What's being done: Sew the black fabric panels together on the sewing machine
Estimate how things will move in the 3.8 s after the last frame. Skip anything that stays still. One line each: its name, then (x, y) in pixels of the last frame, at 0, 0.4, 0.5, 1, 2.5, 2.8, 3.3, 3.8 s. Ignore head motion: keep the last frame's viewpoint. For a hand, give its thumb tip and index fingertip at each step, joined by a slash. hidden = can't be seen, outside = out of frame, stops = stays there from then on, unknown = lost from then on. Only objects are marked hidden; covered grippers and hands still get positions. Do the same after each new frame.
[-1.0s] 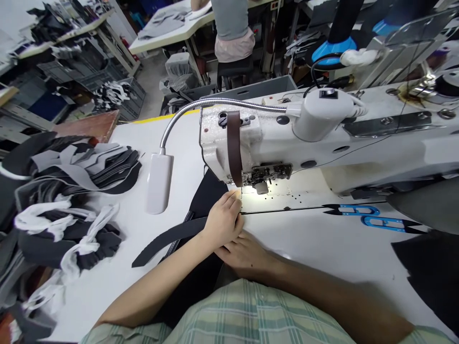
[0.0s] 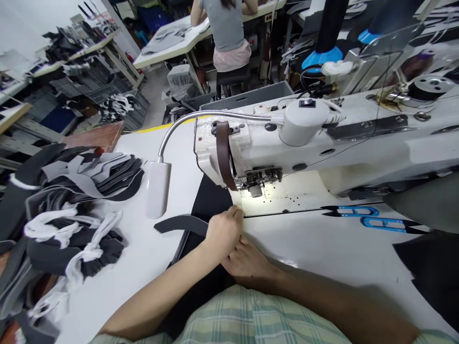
black fabric panel: (201, 250) (206, 258) (205, 260) (208, 252) (208, 203) (207, 196) (205, 187) (200, 173)
curved black and grey fabric strip: (201, 226) (202, 232) (200, 231) (200, 224) (225, 192) (224, 192) (221, 188) (216, 173)
left hand: (233, 215)/(238, 214) (232, 217)/(242, 208) (231, 214)/(242, 208) (231, 207)/(240, 202) (230, 211)/(234, 209) (228, 210)/(234, 207) (226, 210)/(234, 205) (228, 201)/(235, 204)
right hand: (224, 260)/(216, 251) (228, 254)/(223, 239) (228, 253)/(222, 237) (235, 248)/(229, 229) (224, 249)/(214, 235) (225, 248)/(219, 234) (219, 254)/(214, 238) (208, 263)/(209, 235)

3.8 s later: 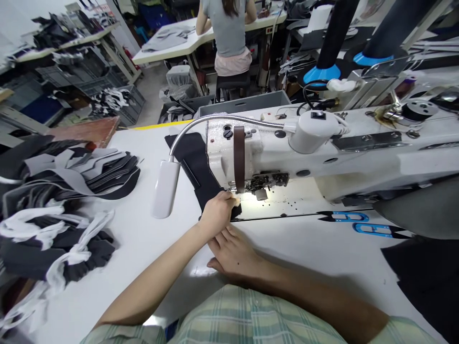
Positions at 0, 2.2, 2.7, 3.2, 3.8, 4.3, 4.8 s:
black fabric panel: (200, 175) (158, 249) (172, 255) (175, 262) (167, 271) (182, 277) (186, 265)
curved black and grey fabric strip: (217, 175) (179, 226) (200, 241) (206, 266) (192, 270) (194, 296) (192, 292)
curved black and grey fabric strip: hidden (0, 276) (24, 263) (5, 224) (48, 222) (165, 233) (172, 221)
left hand: (227, 203)/(234, 206) outside (89, 225)/(67, 211) (64, 163)/(66, 163) (104, 174)/(119, 164) (220, 210)/(226, 204) (225, 206)/(229, 204)
right hand: (205, 266)/(206, 237) (162, 273)/(155, 273) (178, 192)/(175, 197) (205, 214)/(196, 208) (199, 209)/(190, 203) (228, 239)/(216, 235) (230, 238)/(219, 235)

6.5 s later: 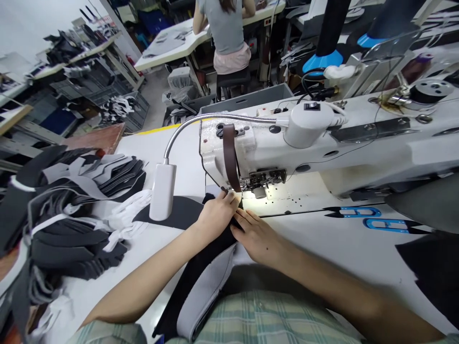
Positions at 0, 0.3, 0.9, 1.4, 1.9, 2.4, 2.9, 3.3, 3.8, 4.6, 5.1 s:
black fabric panel: (195, 265) (195, 264) (193, 258) (195, 263) (194, 259) (200, 253) (195, 242) (199, 224) (203, 205) (202, 192) (198, 185)
curved black and grey fabric strip: (204, 288) (205, 286) (215, 265) (219, 278) (222, 273) (229, 270) (215, 263) (220, 254) hidden hidden hidden
curved black and grey fabric strip: (186, 210) (188, 211) (195, 202) (198, 216) (211, 209) (217, 200) (221, 194) (219, 192) (219, 189) (211, 176) (206, 171)
left hand: (229, 207)/(234, 203) (230, 209)/(234, 206) (232, 203)/(231, 203) (218, 221)/(234, 213) (230, 219)/(236, 211) (232, 217)/(236, 209) (233, 213)/(236, 206) (231, 216)/(236, 207) (229, 214)/(237, 204) (232, 206)/(236, 207) (232, 197)/(232, 202)
right hand: (242, 234)/(231, 227) (242, 236)/(234, 227) (240, 221)/(231, 214) (234, 237)/(235, 241) (239, 234)/(238, 228) (238, 230)/(236, 222) (238, 229)/(234, 223) (240, 227)/(235, 221) (242, 227)/(240, 229) (237, 224)/(233, 216) (225, 234)/(227, 216)

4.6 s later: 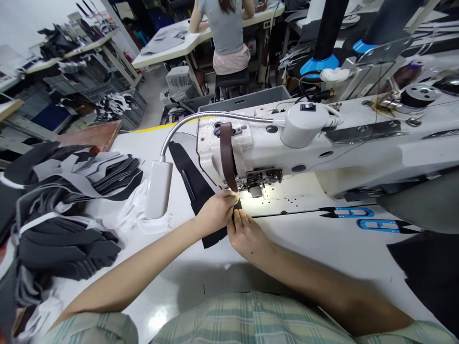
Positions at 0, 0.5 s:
right hand: (234, 224)/(230, 215) (222, 233)/(224, 216)

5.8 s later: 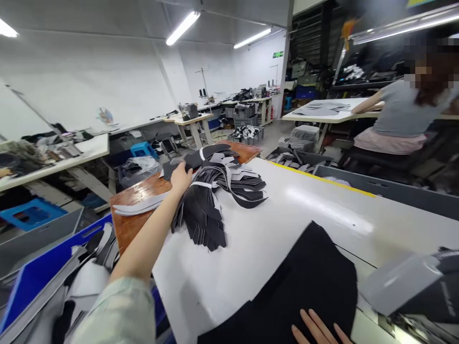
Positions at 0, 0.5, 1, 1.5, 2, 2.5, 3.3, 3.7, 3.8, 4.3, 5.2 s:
black fabric panel: hidden (266, 322) (270, 330) (279, 343) (282, 342) (283, 343) outside outside outside outside outside
curved grey and black fabric strip: (183, 170) (317, 197) (255, 277) (278, 316) (299, 279) (303, 262) (302, 298) (309, 300) (310, 300) (311, 301) (311, 304)
left hand: (192, 170)/(189, 170) (329, 192)/(322, 198) (234, 249)/(232, 234) (277, 331)/(289, 331) (313, 296)/(318, 284) (318, 276)/(302, 277) (372, 338)/(371, 340) (377, 337)/(398, 335) (378, 337)/(395, 336) (384, 343)/outside (388, 343)/outside

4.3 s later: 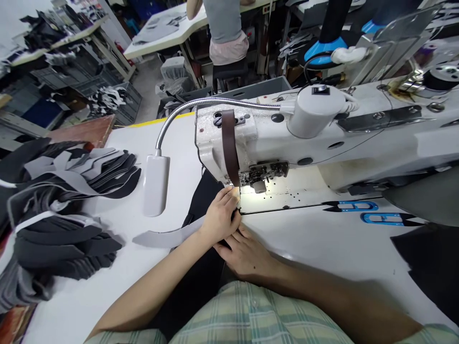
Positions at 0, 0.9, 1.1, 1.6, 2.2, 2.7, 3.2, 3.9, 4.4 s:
black fabric panel: (199, 268) (201, 270) (202, 266) (203, 262) (207, 257) (205, 251) (205, 233) (206, 207) (206, 193)
curved grey and black fabric strip: (189, 230) (189, 232) (192, 225) (199, 235) (206, 226) (209, 210) (230, 191) stops
left hand: (235, 210)/(242, 203) (235, 209)/(241, 206) (234, 202)/(238, 203) (236, 211)/(239, 211) (233, 205)/(240, 207) (224, 205)/(232, 199) (229, 206)/(235, 195) (228, 211)/(237, 198) (227, 210)/(236, 198)
right hand: (224, 255)/(210, 241) (225, 255)/(212, 241) (227, 250)/(215, 234) (228, 249)/(215, 235) (231, 245)/(223, 229) (235, 240)/(226, 222) (235, 239)/(226, 220) (226, 247)/(219, 235) (228, 244)/(219, 231)

